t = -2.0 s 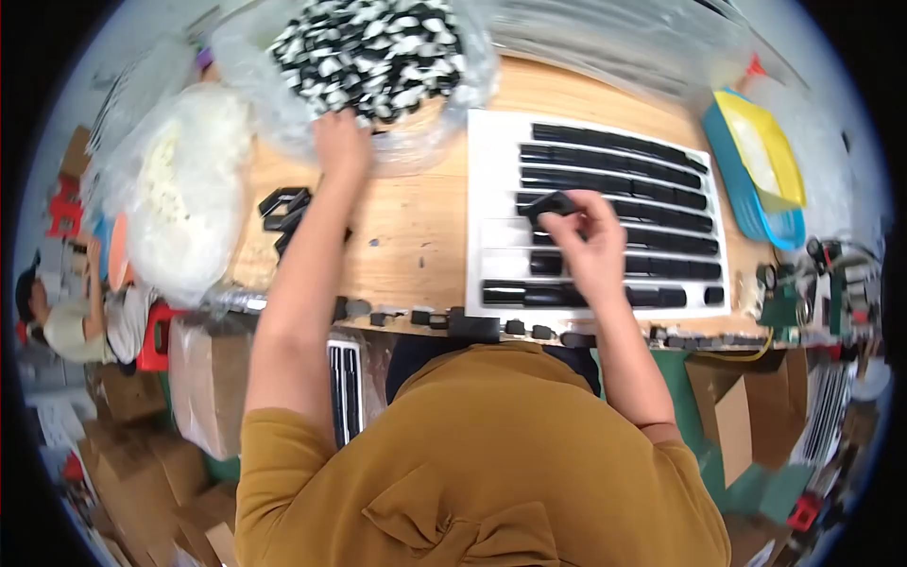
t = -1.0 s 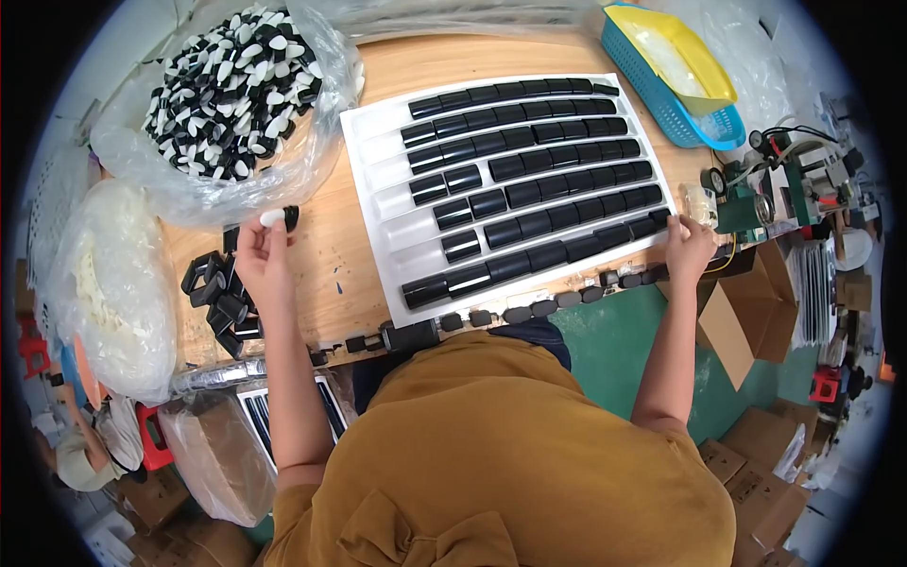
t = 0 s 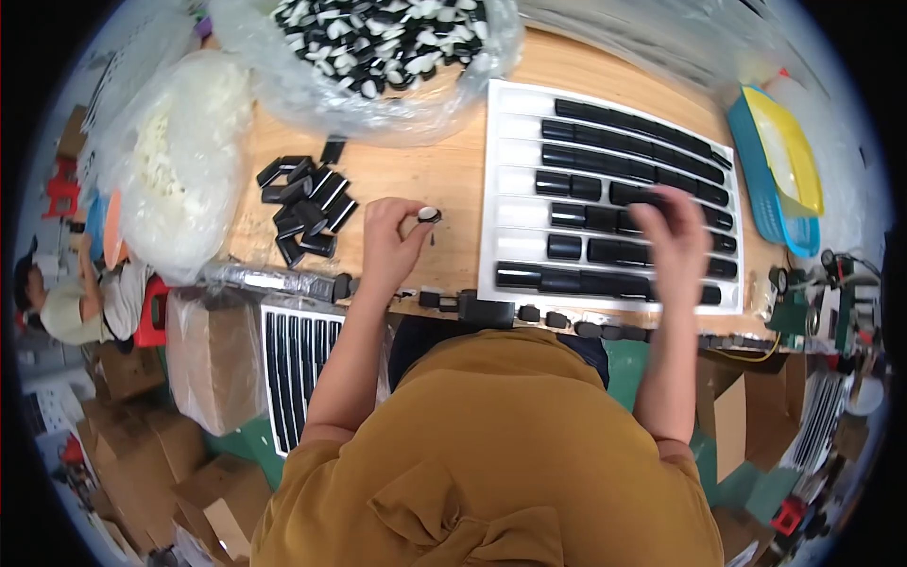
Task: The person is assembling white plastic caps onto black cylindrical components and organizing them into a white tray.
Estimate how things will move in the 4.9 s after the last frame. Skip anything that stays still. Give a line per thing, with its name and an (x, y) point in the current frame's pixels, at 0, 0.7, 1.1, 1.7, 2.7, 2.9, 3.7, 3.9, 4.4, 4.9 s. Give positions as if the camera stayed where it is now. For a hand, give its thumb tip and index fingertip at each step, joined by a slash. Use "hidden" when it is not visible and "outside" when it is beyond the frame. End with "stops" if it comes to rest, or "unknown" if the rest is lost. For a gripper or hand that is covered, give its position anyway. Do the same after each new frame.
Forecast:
black oval tube: hidden (428, 212) (469, 194) (546, 163) (732, 295) (727, 296) stops
white-tipped black insert: hidden hidden hidden hidden hidden (352, 85) (381, 171) (378, 179) (400, 210) (433, 227)
left hand: (426, 226)/(421, 210) (421, 225)/(416, 206) (435, 142)/(439, 140) (379, 95)/(383, 96) (387, 98)/(386, 82) (362, 86)/(354, 76) (397, 177)/(398, 168) (393, 188)/(394, 176) (415, 218)/(410, 205) (434, 235)/(430, 216)
right hand: (638, 208)/(650, 190) (438, 220)/(427, 206) (435, 225)/(426, 211) (557, 158)/(560, 144) (731, 292)/(738, 298) (733, 296)/(740, 301) (729, 299)/(735, 293) (731, 292)/(735, 287) (727, 271)/(738, 277) (573, 255)/(576, 234)

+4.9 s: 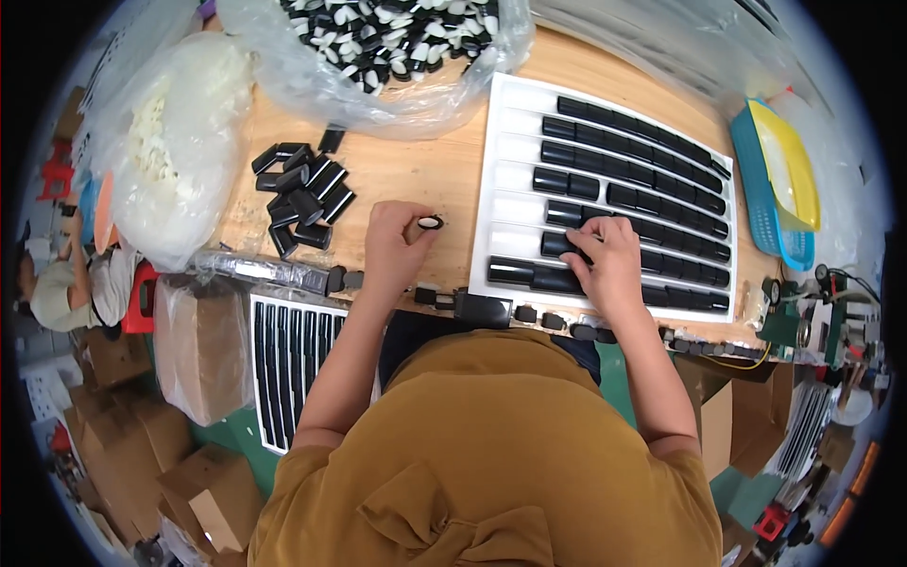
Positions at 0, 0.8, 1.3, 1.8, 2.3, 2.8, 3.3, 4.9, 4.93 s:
black oval tube: (558, 245) (554, 243) (537, 228) (432, 216) (433, 217) (433, 219) hidden (511, 241) (511, 241)
left hand: (429, 231)/(427, 212) (432, 235)/(430, 215) (434, 233)/(431, 215) (438, 232)/(429, 216) (440, 232)/(431, 212) (431, 231)/(426, 210) (442, 150)/(448, 149) (417, 196)/(417, 187) (419, 198)/(419, 187)
right hand: (570, 257)/(574, 236) (543, 244)/(574, 229) (520, 243)/(537, 218) (439, 229)/(429, 209) (445, 228)/(431, 208) (443, 230)/(430, 210) (438, 233)/(436, 221) (604, 257)/(609, 241) (603, 260)/(609, 241)

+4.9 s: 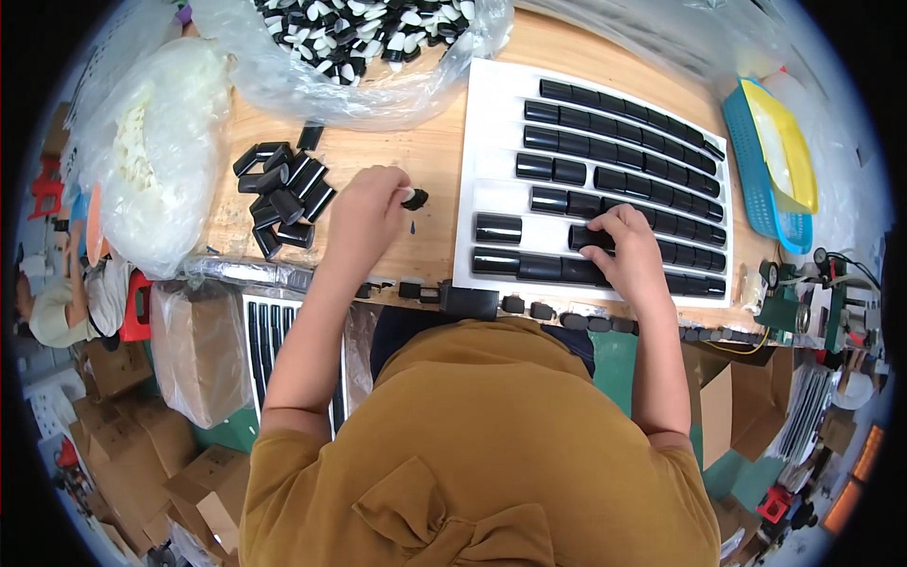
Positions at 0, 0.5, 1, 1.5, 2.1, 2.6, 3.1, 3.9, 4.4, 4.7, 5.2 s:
white-tipped black insert: hidden (401, 198) (391, 200) (396, 207) hidden hidden (371, 183) (411, 210) (418, 210) stops
black oval tube: (590, 238) (594, 239) (493, 187) (414, 188) (417, 194) (425, 195) (552, 230) (542, 235) stops
black oval tube: hidden hidden hidden hidden hidden hidden hidden (617, 244) (624, 247) (625, 249) (433, 200)
left hand: (403, 190)/(402, 180) (412, 217)/(406, 180) (394, 212)/(394, 189) (419, 217)/(409, 198) (410, 138)/(406, 128) (416, 127)/(407, 117) (392, 188)/(369, 176) (416, 221)/(407, 203) (414, 220)/(411, 203) (415, 220)/(410, 203) (423, 222)/(415, 202)
right hand: (596, 248)/(601, 229) (599, 252)/(605, 229) (501, 199)/(499, 177) (432, 198)/(411, 185) (428, 206)/(416, 193) (438, 202)/(431, 187) (560, 236)/(569, 224) (637, 242)/(642, 233) (632, 259)/(640, 236) (633, 262)/(638, 241) (445, 209)/(442, 188)

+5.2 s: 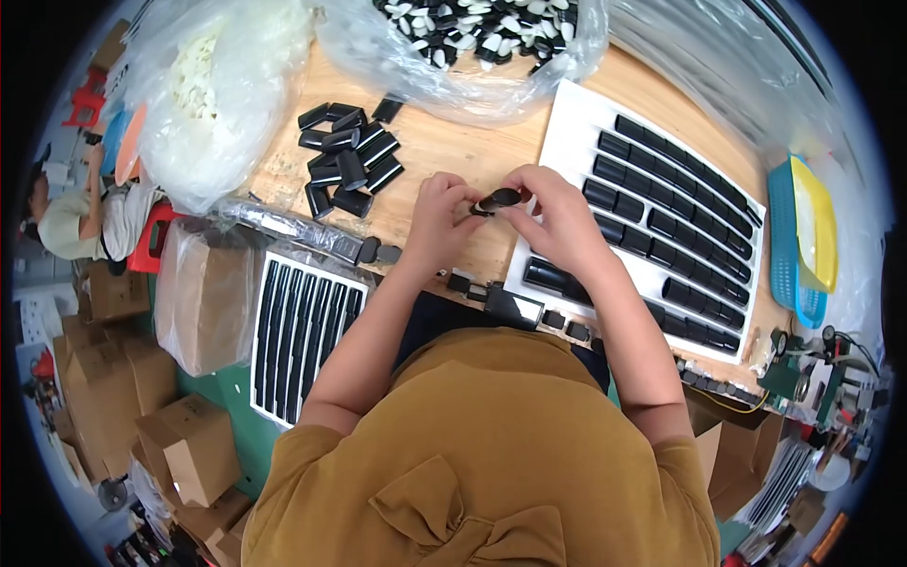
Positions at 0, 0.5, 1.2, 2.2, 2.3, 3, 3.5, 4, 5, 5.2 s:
black oval tube: (500, 200) (481, 205) hidden (635, 271) stops
white-tipped black insert: hidden hidden hidden hidden hidden (492, 51) (469, 153) (471, 204) (482, 206) (481, 208)
black oval tube: hidden hidden hidden hidden hidden hidden hidden (689, 296) (543, 200) (499, 197)
left hand: (478, 220)/(475, 198) (476, 220)/(472, 198) (503, 150)/(497, 153) (529, 73)/(526, 66) (527, 78)/(522, 69) (496, 57)/(490, 42) (469, 165)/(463, 146) (466, 212)/(466, 201) (475, 217)/(479, 199) (478, 219)/(478, 197)
right hand: (510, 212)/(513, 191) (494, 217)/(485, 196) (488, 224)/(478, 210) (641, 273)/(655, 275) (635, 270)/(647, 275) (625, 278)/(628, 256) (633, 286)/(633, 263) (707, 295)/(710, 293) (551, 219)/(548, 192) (509, 208)/(500, 188)

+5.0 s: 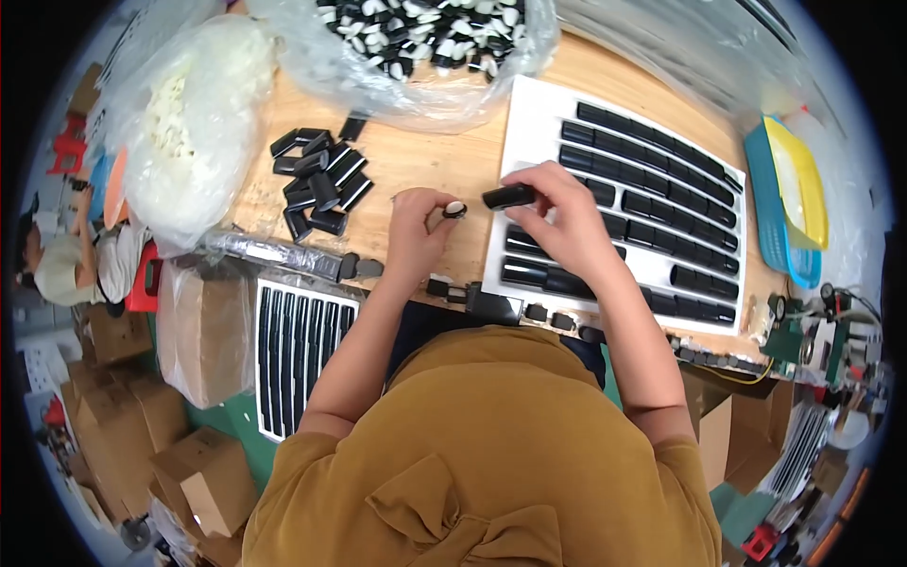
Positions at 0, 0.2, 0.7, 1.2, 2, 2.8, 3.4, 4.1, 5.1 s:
black oval tube: (509, 196) (464, 199) (451, 206) (521, 203) (647, 209) (649, 265) (641, 261) stops
handful of white-tipped black inserts: hidden hidden hidden hidden hidden (389, 49) (430, 110) (425, 168) (425, 168)
black oval tube: (685, 278) (685, 278) (685, 278) (685, 278) (685, 278) (685, 278) (685, 278) (685, 276) (579, 230)
left hand: (450, 221)/(451, 203) (453, 223)/(449, 201) (452, 222)/(444, 194) (473, 145)/(472, 136) (392, 78)/(376, 46) (391, 71)/(394, 38) (418, 106)/(394, 88) (386, 184)/(381, 171) (438, 208)/(436, 199)
right hand: (520, 214)/(514, 186) (479, 208)/(467, 189) (470, 218)/(455, 200) (470, 216)/(458, 203) (640, 221)/(658, 203) (645, 269)/(661, 266) (678, 279)/(698, 279) (688, 293)/(691, 269) (573, 244)/(582, 219)

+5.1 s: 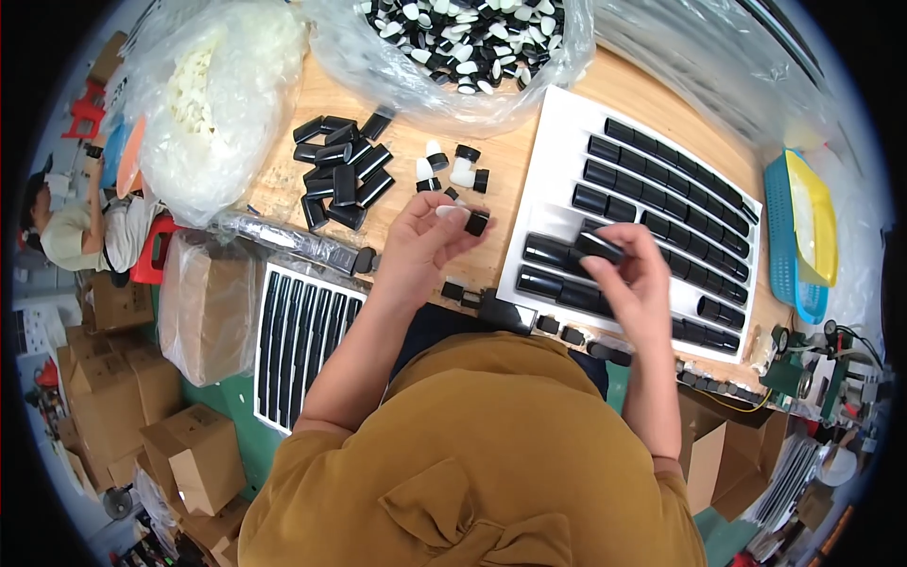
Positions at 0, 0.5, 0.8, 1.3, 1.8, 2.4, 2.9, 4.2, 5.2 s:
white-tipped black insert: (465, 220) (525, 249) (522, 243) hidden hidden hidden hidden hidden hidden
black oval tube: (599, 248) (555, 252) (552, 255) (543, 252) (536, 261) (550, 249) (558, 263) (529, 300) (679, 294)
left hand: (463, 212)/(462, 202) (521, 249)/(521, 235) (514, 210)/(525, 200) (497, 189)/(545, 214) (487, 182)/(551, 223) (503, 207)/(528, 218) (527, 256)/(535, 241) (511, 192)/(573, 268) (447, 203)/(444, 190)
right hand: (593, 260)/(603, 237) (555, 258)/(551, 242) (551, 259)/(546, 246) (543, 262)/(542, 244) (543, 265)/(534, 253) (559, 256)/(545, 248) (565, 271)/(558, 252) (534, 302)/(523, 295) (683, 295)/(695, 302)

